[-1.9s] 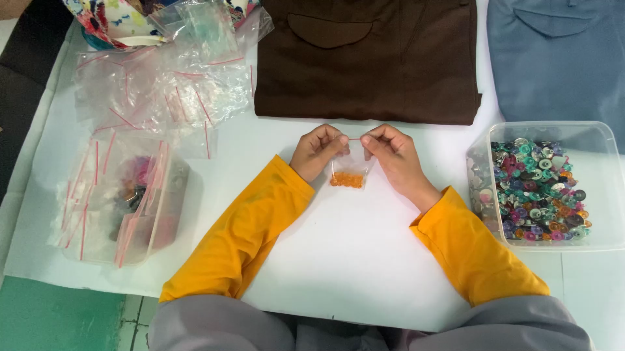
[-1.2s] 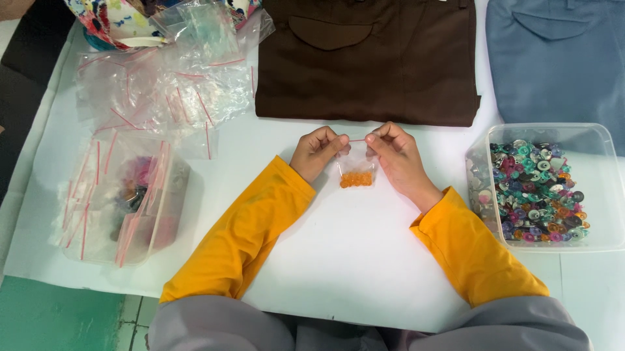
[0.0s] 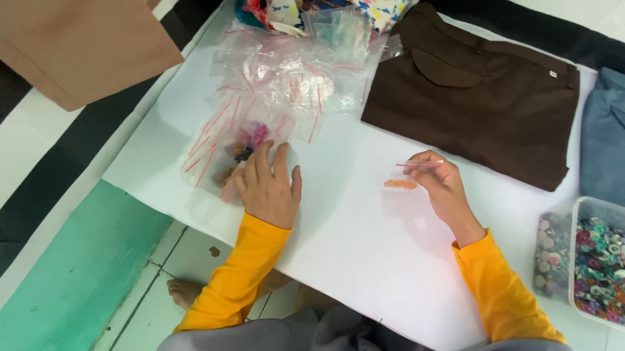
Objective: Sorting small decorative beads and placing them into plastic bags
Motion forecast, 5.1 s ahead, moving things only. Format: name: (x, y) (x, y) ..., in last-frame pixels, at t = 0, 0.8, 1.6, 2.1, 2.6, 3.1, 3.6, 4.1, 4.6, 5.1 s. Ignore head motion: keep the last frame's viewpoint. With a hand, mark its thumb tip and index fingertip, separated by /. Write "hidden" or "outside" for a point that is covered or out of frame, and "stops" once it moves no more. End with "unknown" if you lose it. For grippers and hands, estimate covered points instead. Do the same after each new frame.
small zip bag of orange beads: (404, 176) (279, 137) (302, 182) (313, 189) (311, 190) (303, 184) (299, 177) (307, 178) (308, 181) (302, 180)
clear plastic tub of filled zip bags: (237, 151) (266, 182) (282, 191) stops
left hand: (292, 165)/(282, 144) (281, 214)/(290, 218) (297, 193)/(296, 163) (306, 188)/(307, 171) (304, 167)/(309, 166) (307, 177)/(312, 162) (316, 193)/(323, 153) (320, 180)/(325, 147) (314, 177)/(319, 160) (312, 169)/(319, 157)
right hand: (412, 171)/(409, 168) (316, 124)/(318, 116) (330, 190)/(322, 183) (340, 196)/(327, 190) (340, 196)/(327, 190) (331, 203)/(318, 189) (329, 187)/(330, 184) (328, 213)/(328, 213) (326, 190)/(325, 194) (339, 225)/(330, 215)

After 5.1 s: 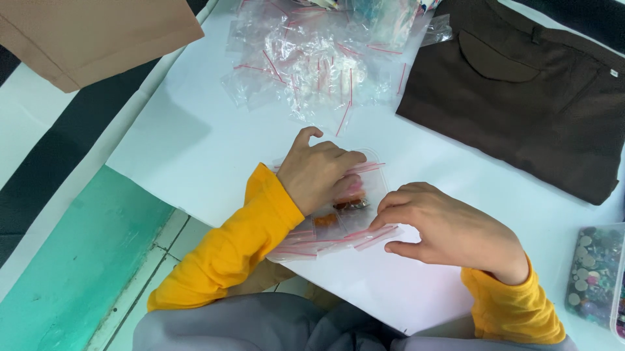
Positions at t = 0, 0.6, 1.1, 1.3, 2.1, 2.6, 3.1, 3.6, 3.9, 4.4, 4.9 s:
small zip bag of orange beads: (350, 196) (350, 196) (350, 191) (351, 188) (288, 136) stops
clear plastic tub of filled zip bags: (332, 212) (332, 212) (332, 212) (332, 212) (332, 212) (332, 212) (305, 195) (267, 158) (268, 157) (265, 142) (265, 142)
left hand: (349, 176)/(358, 163) (346, 169)/(348, 152) (349, 169)/(348, 154) (353, 169)/(351, 154) (352, 164)/(350, 156) (222, 192)/(241, 147) (230, 250)/(231, 193) (215, 218)/(201, 184) (219, 225)/(200, 192) (334, 239)/(321, 222) (373, 193)/(361, 162)
right hand: (385, 248)/(373, 235) (353, 208)/(350, 215) (313, 237)/(335, 213) (312, 242)/(337, 212) (392, 199)/(392, 165) (426, 187)/(389, 167) (401, 188)/(355, 163) (350, 124)/(302, 115) (349, 123)/(306, 114) (340, 161)/(334, 147) (397, 194)/(394, 175)

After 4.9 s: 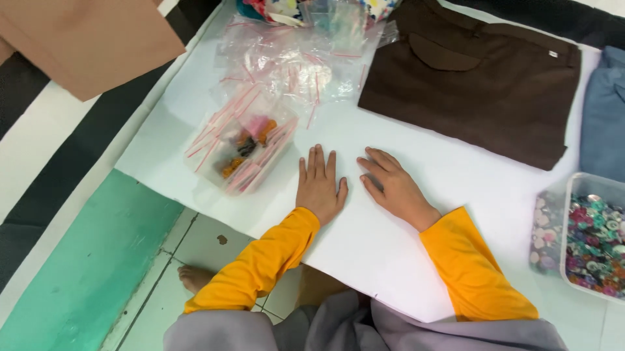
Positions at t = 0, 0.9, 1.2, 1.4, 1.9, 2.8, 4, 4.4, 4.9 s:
left hand: (343, 179)/(333, 154) (527, 231)/(550, 203) (561, 244)/(594, 215) (548, 246)/(593, 199) (564, 219)/(597, 207) (563, 255)/(596, 221) (606, 223)/outside outside (464, 188)/(469, 184)
right hand: (362, 177)/(359, 160) (562, 244)/(566, 231) (582, 240)/(623, 198) (572, 243)/(610, 202) (612, 233)/(618, 216) outside/(624, 237) outside outside (503, 228)/(495, 227)

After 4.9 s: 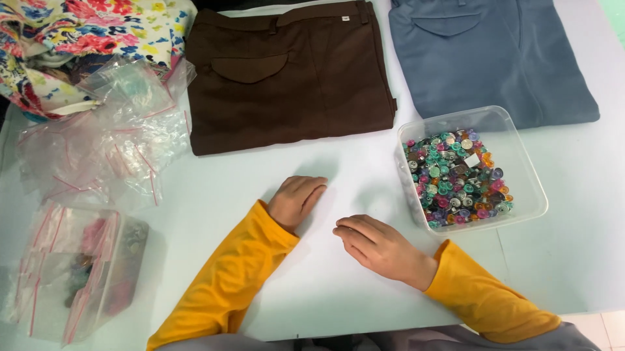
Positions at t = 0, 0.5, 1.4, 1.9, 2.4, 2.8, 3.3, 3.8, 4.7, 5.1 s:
teal translucent bead: hidden hidden (303, 181) (308, 179) (313, 178) stops
left hand: (323, 189)/(326, 182) (314, 182)/(311, 178) (310, 187)/(311, 171) (318, 185)/(321, 178) (324, 191)/(327, 179) (438, 183)/(451, 148) (420, 159)/(421, 157) (435, 151)/(435, 141) (455, 147)/(445, 126) (406, 134)/(411, 102)
right hand: (345, 228)/(337, 233) (328, 179)/(323, 178) (335, 179)/(331, 173) (338, 179)/(333, 171) (332, 209)/(327, 200) (447, 161)/(434, 139) (442, 167)/(440, 151) (461, 145)/(453, 130) (457, 142)/(453, 144) (463, 133)/(464, 126)

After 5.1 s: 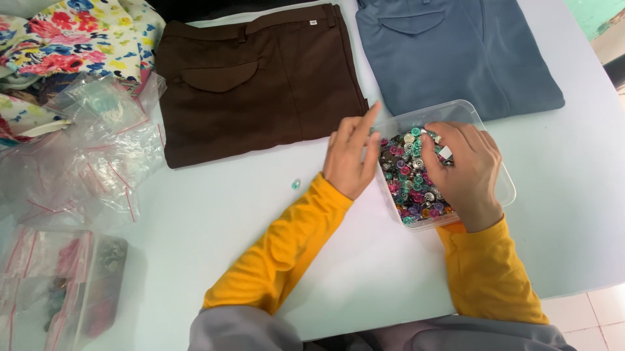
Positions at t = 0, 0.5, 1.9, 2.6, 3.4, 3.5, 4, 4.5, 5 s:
teal translucent bead: hidden hidden (259, 193) (263, 188) (267, 182) stops
left hand: (373, 136)/(375, 104) (259, 204)/(262, 198) (245, 199)/(249, 180) (266, 193)/(264, 182) (246, 196)/(250, 181) (246, 200)/(246, 180) (241, 196)/(244, 185) (290, 215)/(295, 200) (405, 178)/(409, 136)
right hand: (427, 132)/(427, 125) (302, 227)/(288, 231) (271, 193)/(256, 179) (284, 189)/(280, 182) (309, 181)/(301, 172) (308, 181)/(302, 172) (307, 183)/(303, 172) (295, 228)/(285, 217) (416, 179)/(413, 138)

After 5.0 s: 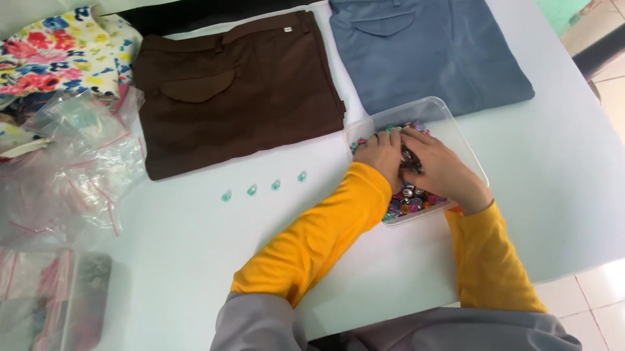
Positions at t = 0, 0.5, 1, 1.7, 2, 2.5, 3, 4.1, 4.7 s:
left hand: (391, 176)/(392, 134) (379, 162)/(382, 151) (389, 149)/(393, 140) (385, 156)/(391, 147) (383, 158)/(386, 150) (396, 146)/(404, 123) (346, 177)/(355, 173) (282, 209)/(283, 199) (308, 211)/(312, 197)
right hand: (401, 175)/(395, 135) (408, 153)/(399, 142) (416, 151)/(404, 139) (412, 155)/(405, 145) (424, 145)/(412, 126) (425, 137)/(414, 124) (403, 145)/(399, 138) (303, 198)/(297, 195) (318, 248)/(310, 249)

